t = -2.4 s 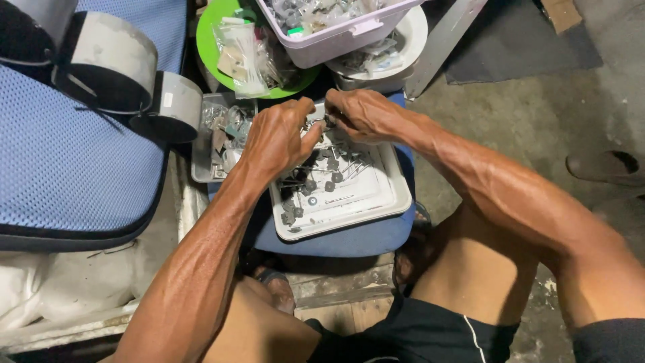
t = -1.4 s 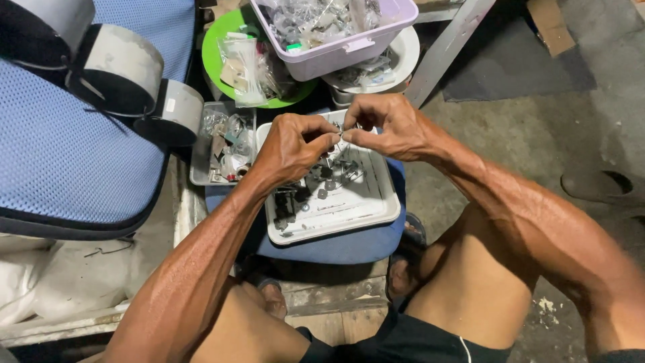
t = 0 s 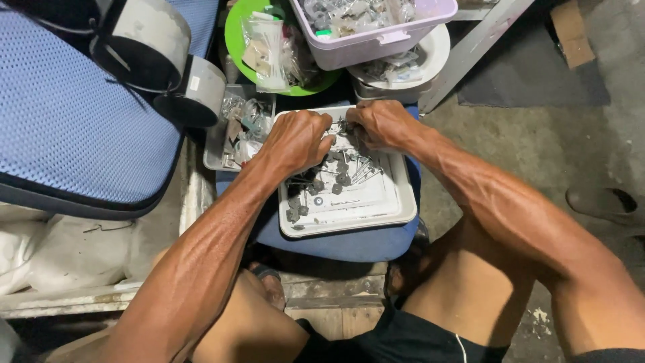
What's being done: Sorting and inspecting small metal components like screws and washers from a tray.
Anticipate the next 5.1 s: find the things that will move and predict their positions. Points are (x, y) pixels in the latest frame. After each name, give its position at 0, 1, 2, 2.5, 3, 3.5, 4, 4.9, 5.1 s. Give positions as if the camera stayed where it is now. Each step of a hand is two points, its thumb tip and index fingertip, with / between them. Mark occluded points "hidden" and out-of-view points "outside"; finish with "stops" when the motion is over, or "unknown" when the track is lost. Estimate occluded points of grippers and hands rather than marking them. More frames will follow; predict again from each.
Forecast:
silver roofing nail: hidden hidden hidden hidden (358, 129) (359, 111) (355, 138) (357, 125) (364, 138)
left hand: (329, 141)/(323, 137) (353, 131)/(357, 137) (347, 135)/(340, 136) (343, 121)/(339, 132) (336, 132)/(344, 121) (341, 122)/(343, 129) (340, 145)/(349, 142) (354, 123)/(347, 125) (343, 146)/(336, 148)
right hand: (359, 134)/(357, 126) (371, 135)/(367, 125) (374, 134)/(374, 130) (356, 139)/(353, 127) (364, 130)/(360, 125) (379, 109)/(374, 96) (362, 140)/(360, 132) (360, 122)/(364, 120) (376, 141)/(375, 136)

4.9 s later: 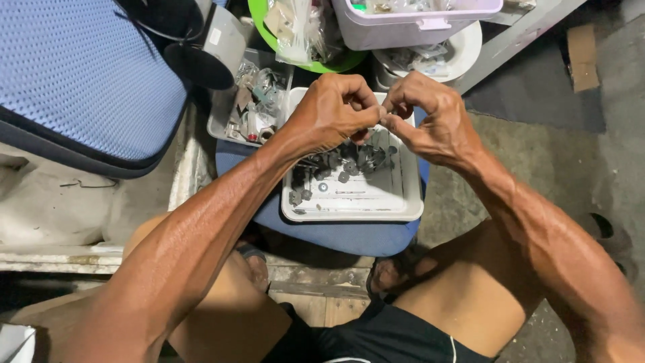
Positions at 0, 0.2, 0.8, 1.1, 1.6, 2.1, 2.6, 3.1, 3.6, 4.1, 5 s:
silver roofing nail: (383, 114) (385, 129) hidden hidden hidden hidden hidden hidden hidden hidden hidden
left hand: (381, 112)/(373, 113) (359, 135)/(351, 136) (349, 129)/(342, 121) (387, 87)/(380, 87) (381, 96)/(377, 102) (390, 100)/(383, 104) (344, 135)/(344, 144) (343, 133)/(342, 131) (366, 130)/(364, 122) (371, 121)/(358, 131) (346, 148)/(346, 138)
right hand: (387, 112)/(392, 110) (397, 134)/(396, 129) (383, 145)/(381, 139) (384, 118)/(389, 116) (400, 105)/(402, 117) (386, 109)/(388, 98) (390, 121)/(386, 118) (374, 128)/(375, 107) (384, 119)/(390, 111) (382, 128)/(379, 124) (383, 150)/(384, 148)

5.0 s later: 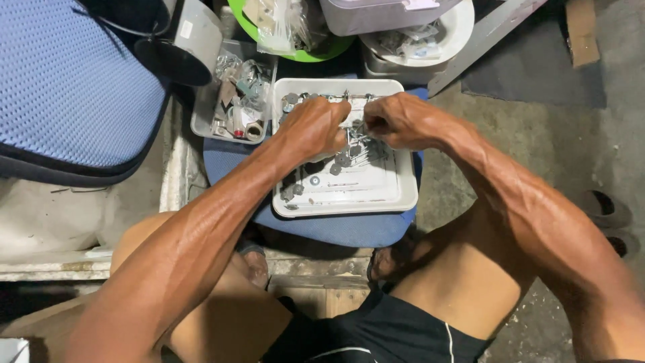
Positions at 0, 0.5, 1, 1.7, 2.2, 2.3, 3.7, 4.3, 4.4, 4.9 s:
silver roofing nail: hidden hidden (352, 103) (366, 92) (382, 98) (381, 122) hidden hidden hidden hidden
silver roofing nail: hidden hidden hidden hidden hidden hidden (386, 85) (384, 87) (378, 96) hidden
left hand: (337, 138)/(337, 128) (338, 96)/(329, 98) (338, 109)/(331, 109) (358, 90)/(359, 96) (350, 89)/(346, 102) (330, 94)/(332, 105) (373, 82)/(371, 77) (372, 90)/(371, 89) (370, 94)/(365, 91) (324, 90)/(321, 105)
right hand: (376, 138)/(377, 136) (351, 108)/(350, 96) (366, 108)/(370, 100) (379, 87)/(381, 91) (402, 97)/(409, 104) (396, 120)/(397, 125) (399, 85)/(403, 95) (389, 91)/(388, 76) (377, 100)/(373, 85) (382, 116)/(384, 114)

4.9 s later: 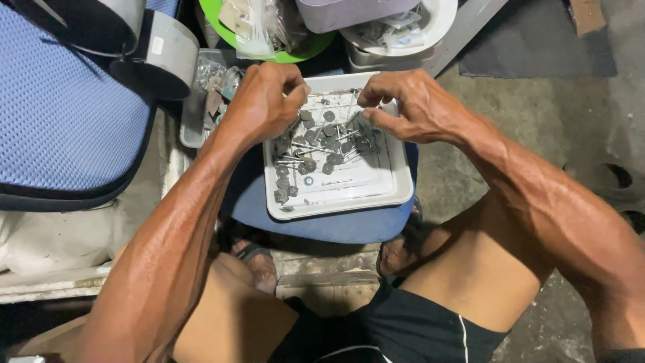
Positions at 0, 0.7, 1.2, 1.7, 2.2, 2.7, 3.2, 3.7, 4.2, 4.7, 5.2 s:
silver roofing nail: hidden hidden hidden hidden (374, 90) (355, 123) hidden hidden hidden hidden hidden
left hand: (305, 89)/(303, 104) (299, 133)/(299, 137) (319, 111)/(313, 120) (319, 108)/(312, 102) (319, 137)/(320, 138) (326, 163)/(324, 160) (333, 109)/(334, 105) (329, 99)/(338, 88) (343, 96)/(353, 90) (342, 92)/(345, 95) (318, 124)/(324, 128)
right hand: (365, 110)/(368, 108) (360, 128)/(358, 123) (336, 166)/(332, 160) (332, 153)/(325, 146) (383, 102)/(376, 94) (362, 123)/(364, 122) (357, 99)/(360, 108) (356, 107)/(362, 114) (355, 96)/(353, 95) (353, 91)/(353, 94) (359, 132)/(353, 130)

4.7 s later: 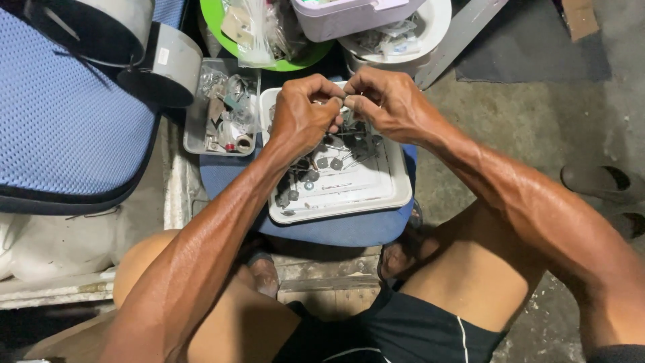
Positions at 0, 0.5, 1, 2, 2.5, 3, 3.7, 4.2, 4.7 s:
silver roofing nail: hidden hidden hidden hidden hidden (353, 118) (345, 115) (345, 106) (339, 106)
left hand: (340, 98)/(343, 101) (318, 129)/(323, 134) (323, 144)/(324, 148) (315, 126)/(323, 123) (318, 125)/(324, 125) (323, 120)/(331, 118) (337, 115)/(343, 111) (336, 105)/(341, 100) (339, 108)/(338, 104)
right hand: (351, 97)/(351, 100) (357, 137)/(352, 135) (363, 125)/(357, 117) (370, 143)/(359, 140) (371, 147)/(359, 142) (359, 121)/(359, 118) (353, 121)/(353, 120) (350, 125)/(342, 101) (343, 107)/(337, 99)

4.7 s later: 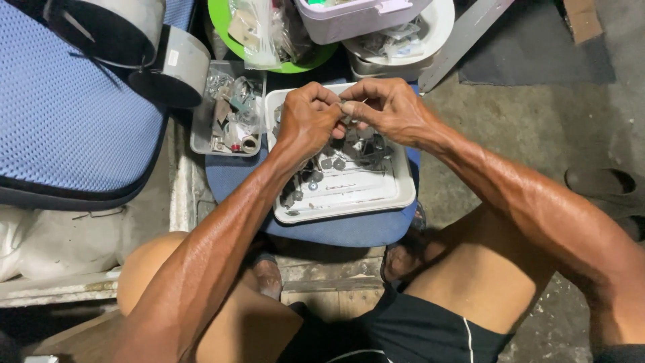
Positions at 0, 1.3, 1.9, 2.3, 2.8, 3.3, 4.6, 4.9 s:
silver roofing nail: hidden hidden (355, 114) (356, 112) (350, 101) hidden hidden hidden
left hand: (341, 109)/(340, 105) (339, 120)/(340, 123) (348, 110)/(352, 107) (346, 109)/(351, 106) (341, 95)/(344, 100) (325, 126)/(334, 124) (341, 113)/(345, 115) (343, 110)/(351, 113)
right hand: (346, 108)/(339, 100) (375, 149)/(372, 141) (359, 129)/(368, 130) (364, 121)/(368, 130) (354, 109)/(345, 95) (365, 133)/(359, 132) (362, 130)/(364, 131) (359, 128)/(369, 131)

